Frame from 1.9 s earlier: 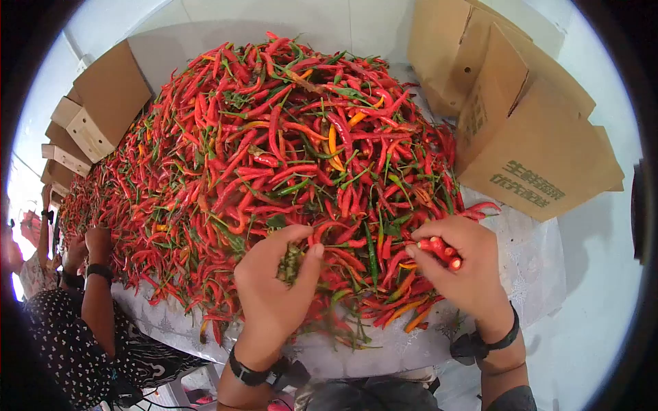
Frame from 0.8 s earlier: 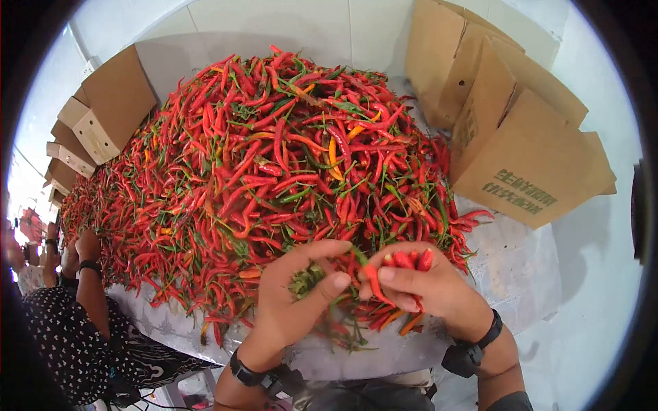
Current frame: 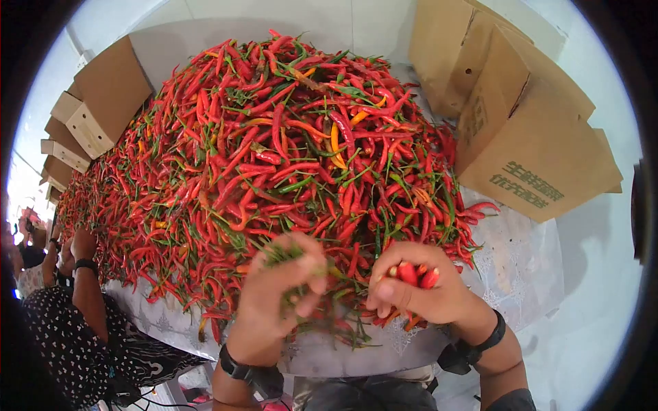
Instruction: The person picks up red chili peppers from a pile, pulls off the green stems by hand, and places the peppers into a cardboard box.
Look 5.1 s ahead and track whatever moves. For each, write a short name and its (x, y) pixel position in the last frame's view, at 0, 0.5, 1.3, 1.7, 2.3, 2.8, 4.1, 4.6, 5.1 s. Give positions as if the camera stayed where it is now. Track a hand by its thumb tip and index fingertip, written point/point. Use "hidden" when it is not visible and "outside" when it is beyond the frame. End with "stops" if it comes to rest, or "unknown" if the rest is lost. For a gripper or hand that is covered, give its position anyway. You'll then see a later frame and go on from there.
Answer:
bunch of green chili stems: (283, 257) (248, 247) (298, 271) (325, 283) (341, 304) (338, 302) (282, 259) (343, 300) (341, 322)
bunch of destemmed red chilies: (413, 274) (361, 293) (434, 251) (403, 283) (405, 299) (405, 289) (421, 256) (411, 276) (409, 299)
yellow chili pepper: (313, 253) (320, 259) (411, 220) stops
slender red chili pepper: hidden hidden hidden hidden hidden hidden (327, 234) (387, 276) hidden
left hand: (306, 259)/(314, 262) (276, 233)/(279, 239) (339, 284)/(336, 265) (359, 282)/(356, 275) (375, 301)/(364, 291) (366, 294)/(362, 289) (307, 247)/(295, 235) (359, 295)/(363, 273) (362, 326)/(366, 318)
right hand: (379, 292)/(375, 288) (342, 291)/(347, 264) (410, 244)/(417, 231) (371, 304)/(373, 278) (374, 311)/(381, 295) (370, 306)/(377, 297) (399, 264)/(397, 253) (377, 289)/(386, 267) (383, 326)/(381, 312)

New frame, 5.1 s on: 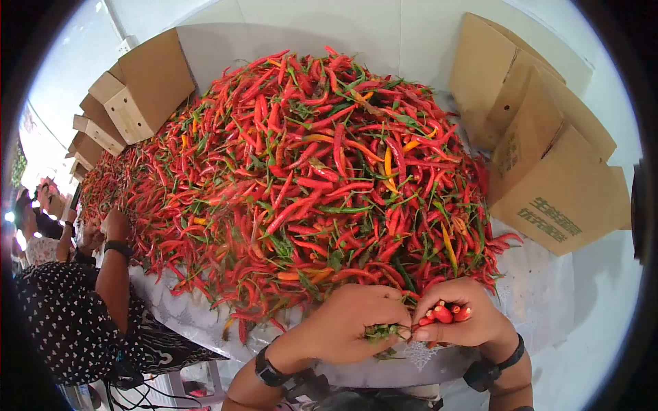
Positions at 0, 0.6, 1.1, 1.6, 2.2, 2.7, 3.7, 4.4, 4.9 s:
bunch of green chili stems: (382, 332) (258, 250) (258, 241) (377, 299) (380, 309) (324, 277) (343, 274) (337, 278) (331, 271)
bunch of destemmed red chilies: (444, 314) (480, 256) (483, 260) (457, 293) (453, 306) hidden hidden hidden hidden
curved red chili pepper: hidden hidden hidden hidden hidden hidden hidden (408, 257) (404, 163)
left hand: (401, 336)/(405, 329) (285, 238)/(291, 253) (269, 231)/(256, 222) (408, 308)/(406, 305) (411, 300)/(397, 299) (344, 257)/(349, 258) (377, 275)/(372, 270) (373, 271)/(370, 269) (364, 263)/(362, 259)
right hand: (419, 337)/(418, 325) (456, 254)/(459, 246) (456, 257)/(463, 248) (421, 312)/(419, 287) (416, 304)/(423, 288) (630, 210)/(636, 206) (436, 152)/(436, 139) (420, 244)/(400, 223) (356, 166)/(372, 161)

